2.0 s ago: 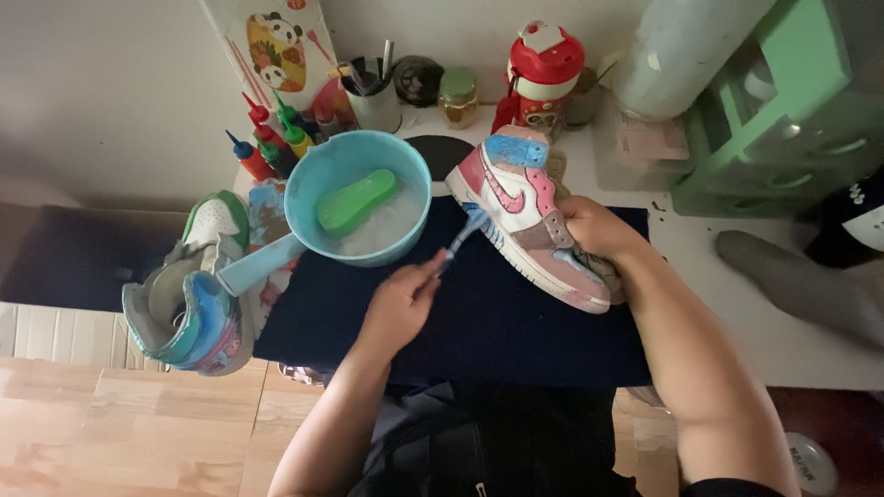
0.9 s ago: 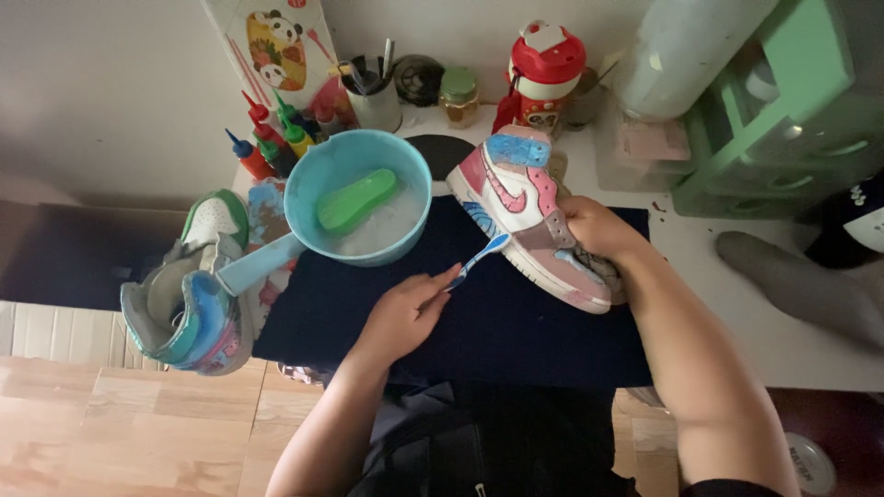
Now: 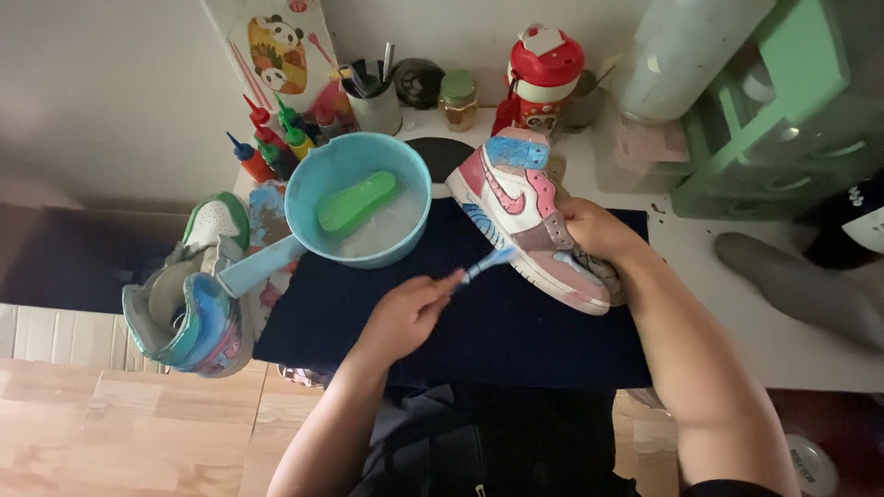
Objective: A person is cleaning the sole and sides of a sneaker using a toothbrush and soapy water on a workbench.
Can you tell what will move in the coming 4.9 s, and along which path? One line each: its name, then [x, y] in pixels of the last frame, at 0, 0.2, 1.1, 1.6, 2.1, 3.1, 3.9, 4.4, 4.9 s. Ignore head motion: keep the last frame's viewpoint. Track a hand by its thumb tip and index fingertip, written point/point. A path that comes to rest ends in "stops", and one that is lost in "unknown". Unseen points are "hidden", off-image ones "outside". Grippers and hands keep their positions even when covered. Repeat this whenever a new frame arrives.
blue and white toothbrush: [479, 268] [462, 240] [452, 217] [482, 259] [492, 274] [494, 258] [487, 206] [484, 192] [486, 200]
left hand: [444, 301]/[463, 276] [432, 289]/[447, 257] [436, 271]/[445, 229] [452, 304]/[468, 266] [454, 313]/[475, 283] [456, 302]/[477, 264] [470, 264]/[479, 220] [470, 246]/[476, 202] [469, 258]/[474, 213]
right hand: [547, 225]/[533, 234] [551, 227]/[535, 234] [551, 229]/[538, 235] [553, 230]/[539, 232] [557, 229]/[542, 229] [553, 233]/[533, 239] [559, 229]/[535, 229] [559, 219]/[542, 220] [557, 218]/[540, 212]

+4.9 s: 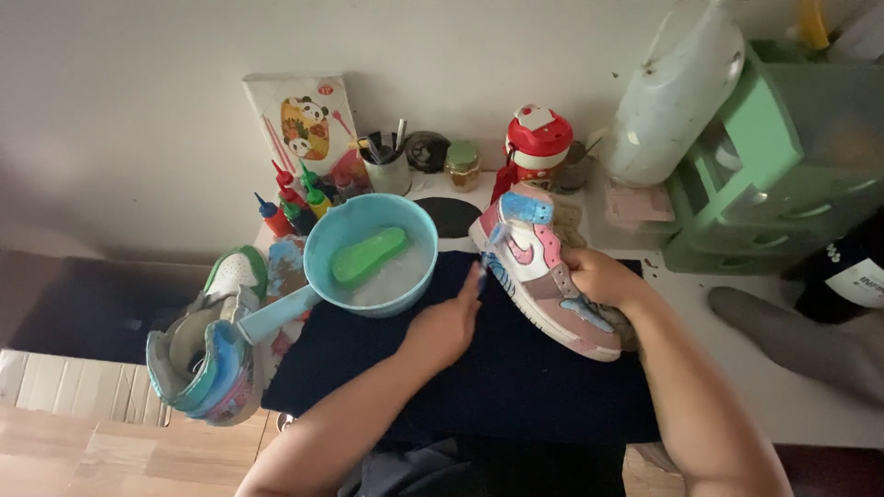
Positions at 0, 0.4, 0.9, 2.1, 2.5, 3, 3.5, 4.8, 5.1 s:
blue and white toothbrush: [488, 255] [493, 264] [490, 262] [502, 285] [521, 311] [495, 262] [490, 261] [519, 307] [515, 303]
left hand: [472, 309]/[477, 267] [475, 313]/[485, 272] [468, 312]/[476, 274] [464, 323]/[479, 297] [477, 333]/[498, 312] [470, 307]/[481, 274] [469, 311]/[478, 272] [475, 324]/[499, 303] [474, 325]/[498, 302]
right hand: [555, 273]/[539, 267] [555, 274]/[536, 267] [557, 272]/[538, 266] [551, 275]/[539, 272] [545, 269]/[532, 271] [550, 282]/[536, 287] [547, 282]/[539, 292] [552, 281]/[533, 278] [545, 283]/[529, 277]

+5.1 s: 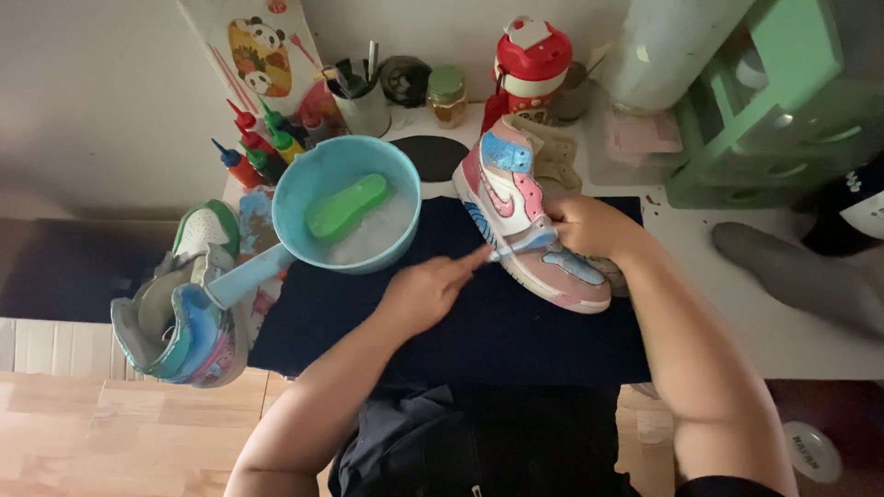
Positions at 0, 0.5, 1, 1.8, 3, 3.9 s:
blue and white toothbrush: [507, 250] [513, 256] [485, 226] [485, 216] [493, 249] [504, 289]
left hand: [463, 275]/[488, 250] [466, 279]/[491, 255] [451, 265]/[467, 233] [445, 261]/[464, 225] [446, 279]/[469, 253] [458, 302]/[486, 290]
right hand: [539, 226]/[522, 220] [543, 227]/[524, 223] [539, 228]/[535, 234] [546, 231]/[538, 241] [549, 217]/[537, 227] [539, 225]/[529, 235]

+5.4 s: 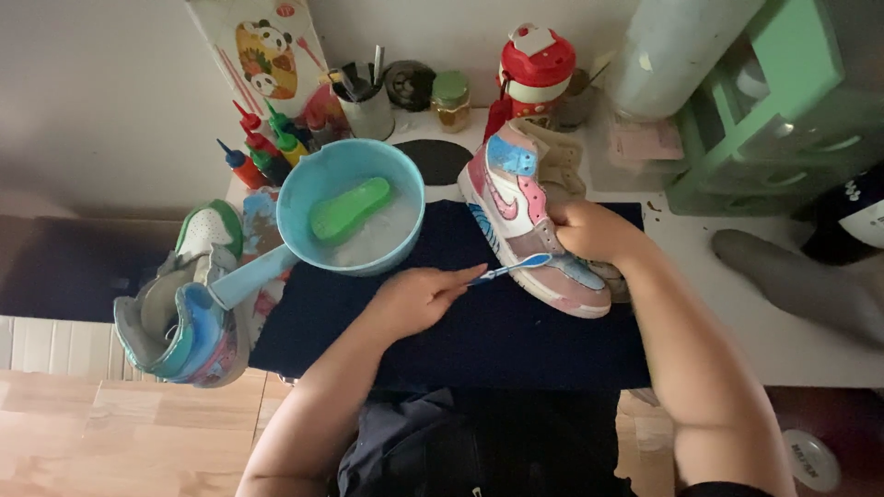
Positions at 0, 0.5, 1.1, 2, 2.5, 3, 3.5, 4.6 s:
pink, white and blue sneaker: [532, 221] [544, 213] [552, 236] [525, 296] [526, 293] [524, 294] [526, 300] [526, 301]
blue and white toothbrush: [503, 271] [493, 239] [475, 233] [429, 302] [417, 291] [480, 309] [462, 287] [472, 264]
left hand: [462, 285]/[487, 269] [452, 274]/[468, 249] [441, 274]/[454, 239] [398, 357]/[408, 348] [398, 349]/[402, 305] [440, 363]/[460, 323] [446, 339]/[455, 312] [447, 321]/[458, 301]
right hand: [543, 225]/[532, 234] [559, 213]/[541, 210] [583, 241]/[570, 237] [551, 315]/[562, 316] [552, 299]/[558, 308] [549, 306]/[546, 311] [548, 313]/[555, 316] [541, 309]/[549, 316]

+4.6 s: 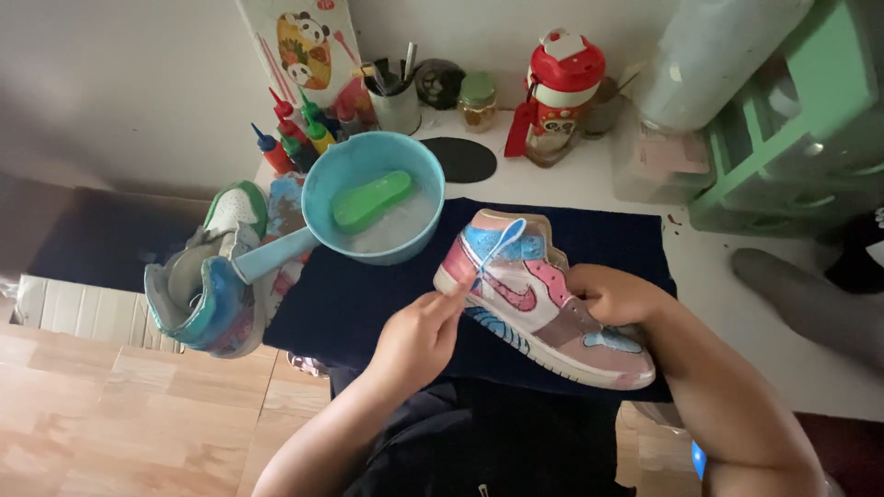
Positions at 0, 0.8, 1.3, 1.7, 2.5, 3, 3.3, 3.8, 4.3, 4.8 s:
blue and white toothbrush: [488, 261] [440, 249] [498, 260] [499, 256] [503, 293] [464, 272] [469, 286] [475, 286] [452, 282] [495, 313]
left hand: [458, 315]/[470, 296] [416, 300]/[430, 267] [464, 311]/[476, 295] [469, 303]/[479, 299] [457, 336]/[488, 297] [430, 322]/[444, 293] [435, 331]/[451, 297] [442, 325]/[460, 292] [420, 325]/[434, 294] [457, 352]/[475, 316]

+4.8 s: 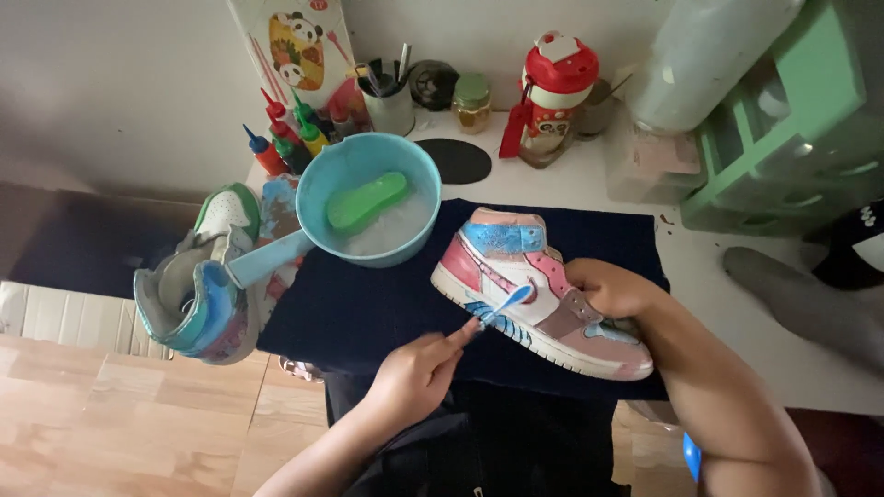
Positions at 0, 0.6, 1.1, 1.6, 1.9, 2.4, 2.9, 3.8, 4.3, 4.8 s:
pink, white and blue sneaker: [536, 297] [535, 299] [534, 297] [535, 296] [538, 281] stops
blue and white toothbrush: [495, 315] [504, 307] [465, 298] [464, 316] [444, 277] [452, 273] [439, 285] stops
left hand: [457, 355]/[475, 319] [458, 349]/[485, 308] [425, 350]/[450, 310] [418, 351]/[442, 314] [415, 318]/[429, 290] [426, 313]/[437, 283] [415, 327]/[428, 297] [414, 327]/[427, 296] [417, 326]/[429, 296] [418, 323]/[427, 289]
right hand: [560, 305]/[563, 311] [557, 309]/[563, 314] [556, 310]/[563, 313] [563, 305]/[562, 311] [584, 280]/[564, 264] [814, 389]/[743, 322] [767, 360]/[727, 319] unknown

